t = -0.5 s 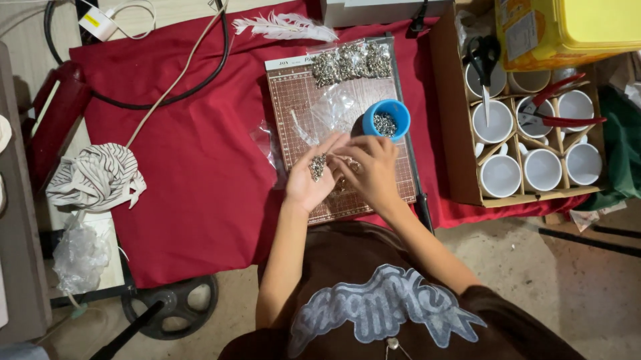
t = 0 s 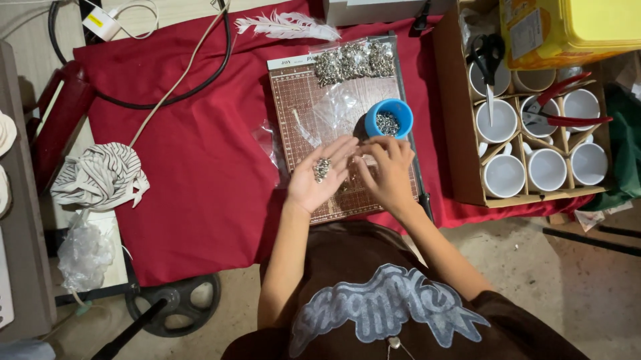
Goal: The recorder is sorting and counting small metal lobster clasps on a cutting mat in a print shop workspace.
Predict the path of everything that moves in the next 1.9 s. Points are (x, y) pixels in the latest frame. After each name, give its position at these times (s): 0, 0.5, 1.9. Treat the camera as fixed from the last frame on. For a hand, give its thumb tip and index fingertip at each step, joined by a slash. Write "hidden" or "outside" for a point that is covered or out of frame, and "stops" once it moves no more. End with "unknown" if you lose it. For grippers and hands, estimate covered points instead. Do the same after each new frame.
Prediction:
right hand: (356, 159)/(359, 152) (333, 170)/(335, 161) (341, 169)/(341, 160)

